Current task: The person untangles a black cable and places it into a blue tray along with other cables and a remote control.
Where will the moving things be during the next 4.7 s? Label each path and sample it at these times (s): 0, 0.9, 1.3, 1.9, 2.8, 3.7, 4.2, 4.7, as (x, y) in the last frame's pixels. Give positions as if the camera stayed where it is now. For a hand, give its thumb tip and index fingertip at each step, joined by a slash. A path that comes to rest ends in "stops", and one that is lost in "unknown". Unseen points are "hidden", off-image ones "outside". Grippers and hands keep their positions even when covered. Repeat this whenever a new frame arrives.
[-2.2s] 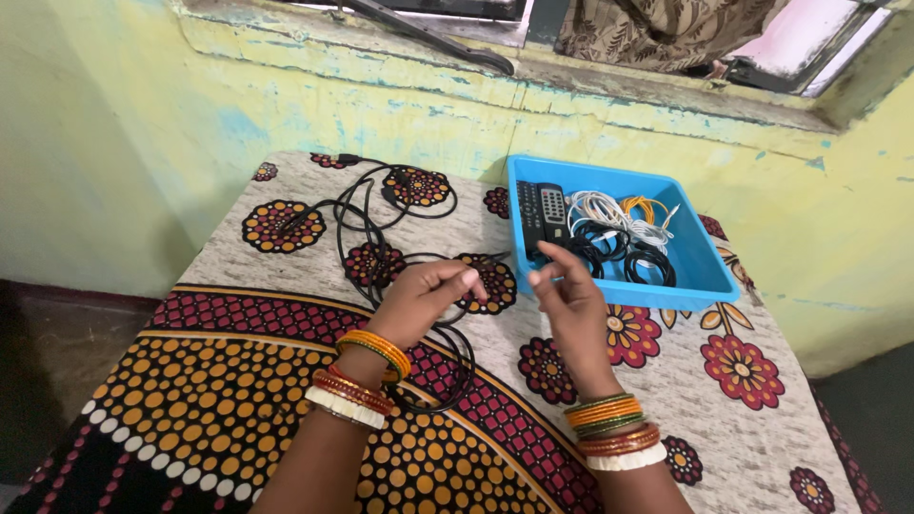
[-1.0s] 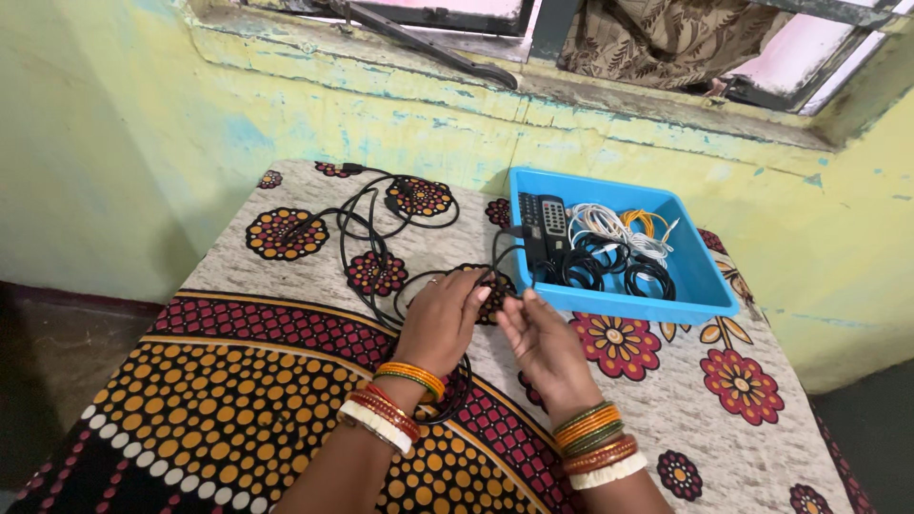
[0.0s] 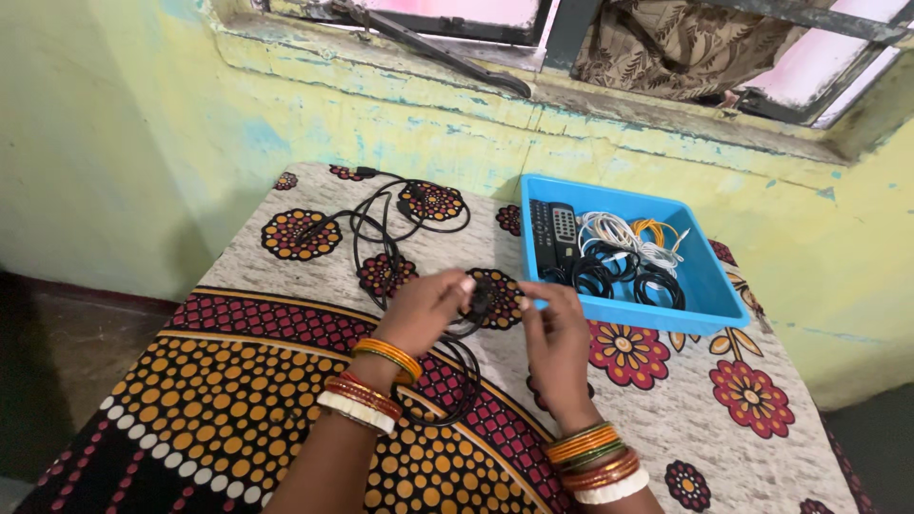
black USB cable: (478, 297) (538, 265) (540, 263) (518, 279) (487, 264) (412, 281) (474, 287) (484, 279)
left hand: (463, 277)/(458, 294) (441, 265)/(429, 262) (410, 291)/(406, 272) (480, 272)/(496, 259) (459, 257)/(475, 265) (292, 242)/(313, 243) (442, 254)/(442, 254) (483, 297)/(488, 252)
right hand: (524, 302)/(524, 288) (604, 281)/(592, 275) (611, 283)/(602, 277) (561, 287)/(548, 279) (500, 313)/(500, 306) (609, 274)/(591, 291) (514, 317)/(525, 272) (491, 327)/(493, 282)

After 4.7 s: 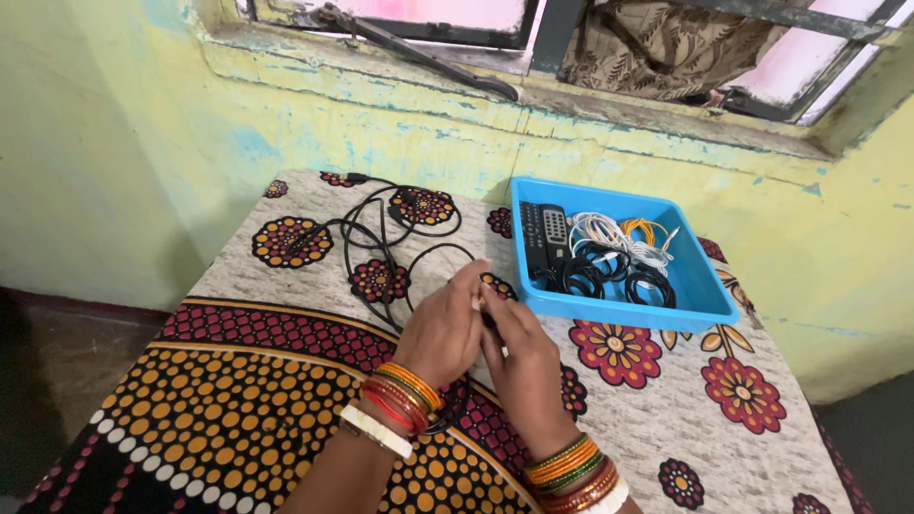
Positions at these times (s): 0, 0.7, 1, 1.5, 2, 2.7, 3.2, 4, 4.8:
black USB cable: (474, 286) (520, 275) (522, 283) (523, 287) (494, 302) (541, 282) (558, 283) (519, 287) (491, 302)
left hand: (474, 304)/(477, 260) (448, 269)/(446, 279) (493, 305)/(507, 306) (501, 309)/(508, 301) (470, 283)/(478, 306) (456, 278)/(445, 284) (508, 341)/(523, 331) (498, 300)/(512, 288) (498, 314)/(496, 302)
right hand: (482, 334)/(483, 289) (561, 290)/(545, 282) (548, 296)/(536, 291) (520, 309)/(511, 304) (503, 311)/(496, 314) (568, 291)/(563, 276) (577, 289)/(563, 282) (530, 304)/(517, 301) (494, 322)/(499, 281)

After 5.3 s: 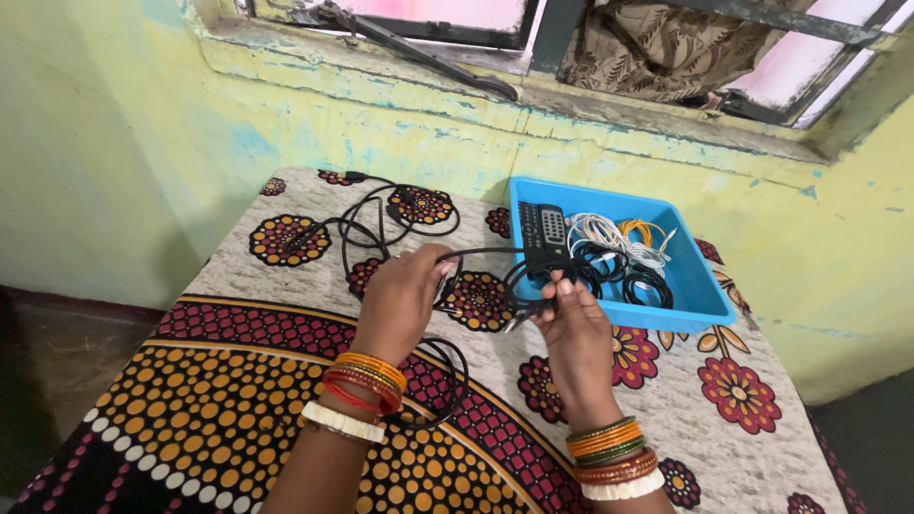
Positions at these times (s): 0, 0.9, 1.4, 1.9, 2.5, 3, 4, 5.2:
black USB cable: (531, 280) (519, 280) (399, 238) (481, 280) (505, 320) (505, 319) (498, 294) (471, 294)
left hand: (443, 262)/(446, 257) (512, 316)/(505, 303) (368, 246)/(383, 254) (446, 281)/(467, 297) (445, 266)/(488, 283) (480, 289)/(490, 314) (454, 280)/(471, 300) (419, 259)/(437, 288)
right hand: (566, 286)/(552, 278) (529, 307)/(517, 305) (490, 319)/(473, 324) (499, 313)/(483, 300) (541, 296)/(530, 324) (544, 294)/(520, 309) (530, 301)/(509, 312) (529, 304)/(514, 321)

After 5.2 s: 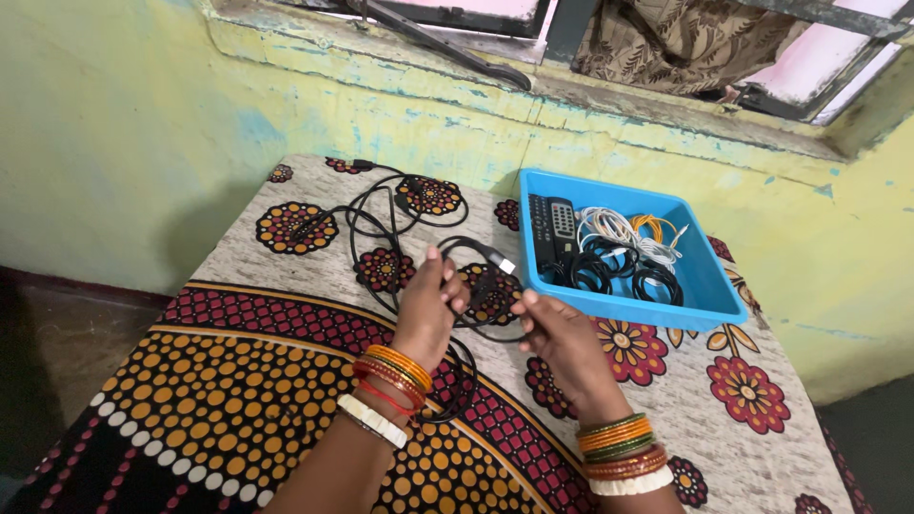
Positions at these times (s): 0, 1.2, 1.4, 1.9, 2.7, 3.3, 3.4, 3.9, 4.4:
black USB cable: (478, 283) (517, 307) (514, 316) (508, 344) (476, 294) (488, 291) (486, 292) (488, 291) (495, 288)
left hand: (426, 246)/(443, 277) (484, 269)/(477, 308) (487, 275)/(477, 313) (511, 310)/(493, 340) (457, 258)/(460, 285) (466, 262)/(463, 289) (466, 264)/(468, 292) (461, 265)/(471, 292) (470, 263)/(509, 256)
right hand: (537, 294)/(521, 311) (592, 281)/(598, 267) (609, 281)/(617, 267) (573, 280)/(566, 267) (478, 341)/(468, 324) (509, 308)/(510, 294) (514, 302)/(514, 292) (506, 310)/(509, 303) (493, 315)/(511, 306)

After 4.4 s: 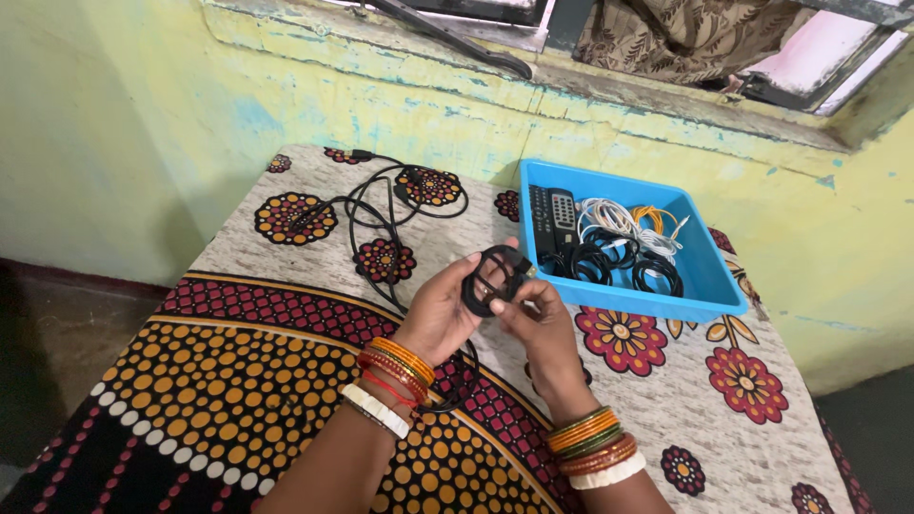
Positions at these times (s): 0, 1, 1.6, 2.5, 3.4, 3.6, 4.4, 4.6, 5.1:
black USB cable: (496, 280) (510, 273) (495, 279) (494, 306) (493, 278) (486, 264) (493, 306) (494, 294) (496, 291)
left hand: (471, 255)/(510, 248) (470, 261)/(485, 270) (472, 250)/(474, 263) (473, 258)/(486, 292) (460, 257)/(473, 273) (448, 247)/(464, 267) (503, 283)/(502, 316) (477, 257)/(493, 288) (469, 257)/(487, 279)
right hand: (494, 307)/(512, 299) (546, 285)/(517, 279) (552, 285)/(551, 274) (514, 295)/(496, 303) (502, 298)/(516, 269) (513, 294)/(511, 283) (508, 300)/(498, 290) (523, 288)/(509, 288) (528, 281)/(493, 277)

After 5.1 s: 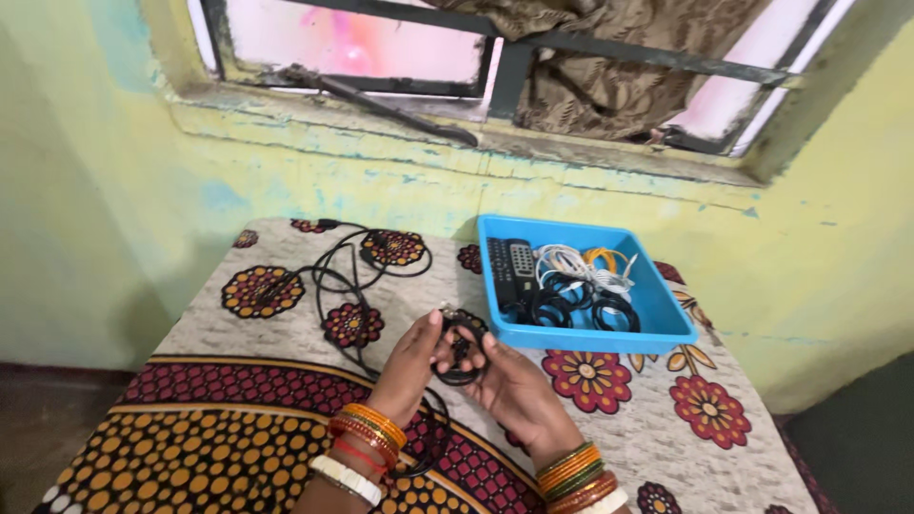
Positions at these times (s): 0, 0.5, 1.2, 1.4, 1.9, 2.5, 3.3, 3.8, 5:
black USB cable: (461, 348) (520, 310) (577, 275) (576, 275) (605, 261) stops
long tangled black cable: (354, 296) (354, 296) (354, 296) (354, 296) (354, 296) (354, 296) (368, 305) (387, 328) (412, 333)
left hand: (436, 316)/(455, 335) (476, 313)/(479, 312) (507, 312)/(494, 303) (503, 313)/(490, 305) (501, 311)/(488, 306) (502, 309)/(489, 304) (383, 297)/(379, 290) (384, 347)/(401, 313) (400, 332)/(369, 301)
right hand: (492, 335)/(460, 334) (554, 309)/(535, 310) (582, 275)/(587, 261) (568, 290)/(569, 267) (610, 256)/(595, 260) (601, 279)/(588, 257) (429, 372)/(428, 342) (457, 373)/(452, 354) (469, 377)/(444, 346)

